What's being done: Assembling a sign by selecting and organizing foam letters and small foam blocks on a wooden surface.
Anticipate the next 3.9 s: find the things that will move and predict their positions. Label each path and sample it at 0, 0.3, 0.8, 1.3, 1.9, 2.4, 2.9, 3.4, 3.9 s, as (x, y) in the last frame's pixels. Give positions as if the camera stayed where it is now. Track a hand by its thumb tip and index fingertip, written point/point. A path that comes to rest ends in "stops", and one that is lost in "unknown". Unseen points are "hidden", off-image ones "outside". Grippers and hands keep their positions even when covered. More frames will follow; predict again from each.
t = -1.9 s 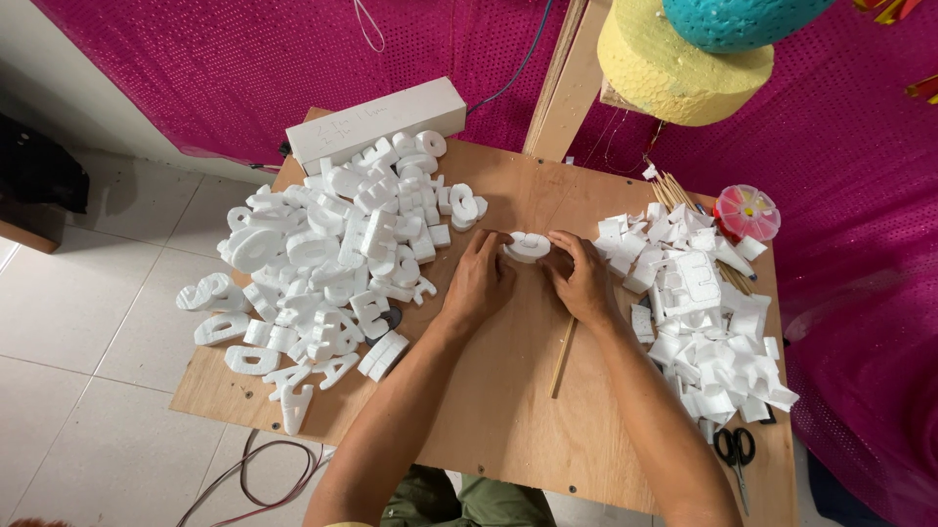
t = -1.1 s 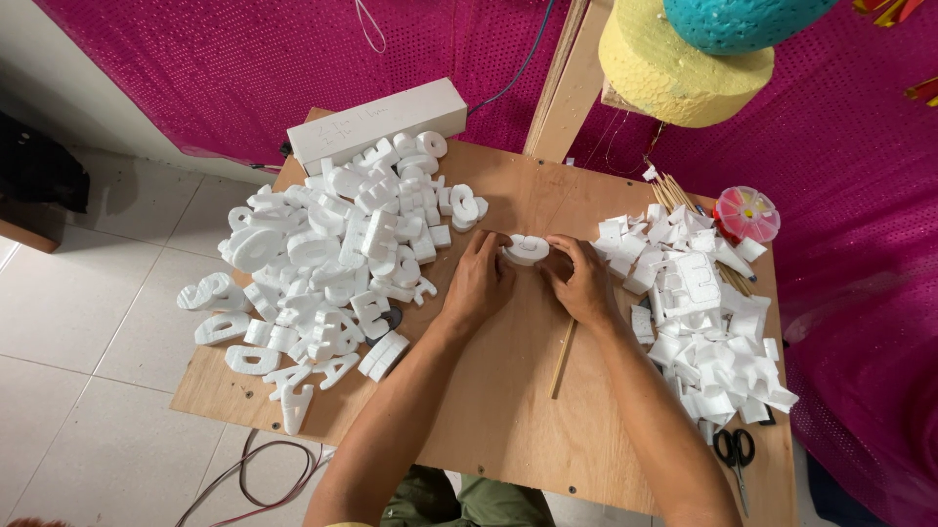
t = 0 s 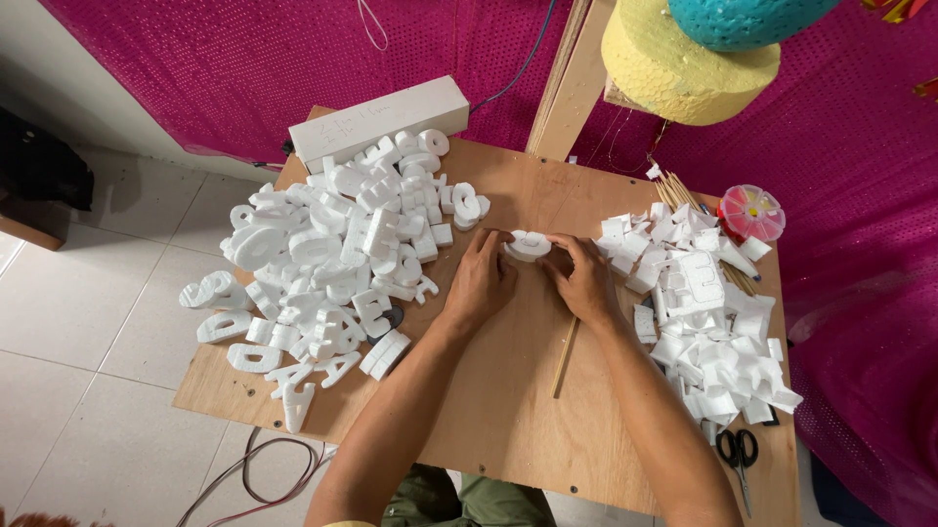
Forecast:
left hand: (500, 266)/(508, 243) (500, 266)/(509, 243) (501, 266)/(511, 242) (501, 268)/(515, 240) (501, 268)/(520, 238) (502, 270)/(522, 240) (503, 273)/(525, 240) (506, 275)/(527, 243) (506, 277)/(528, 248)

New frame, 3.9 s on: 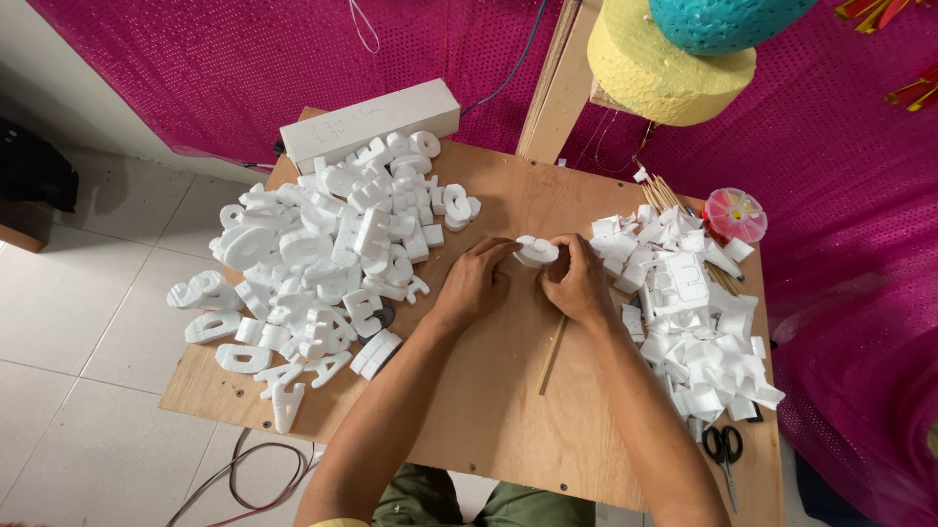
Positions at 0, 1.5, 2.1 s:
white oval foam letter: (535, 250) (530, 253) (528, 302)
left hand: (496, 277)/(518, 248) (497, 271)/(513, 249) (505, 330)/(521, 287)
right hand: (548, 270)/(553, 244) (546, 273)/(546, 242) (544, 315)/(541, 287)

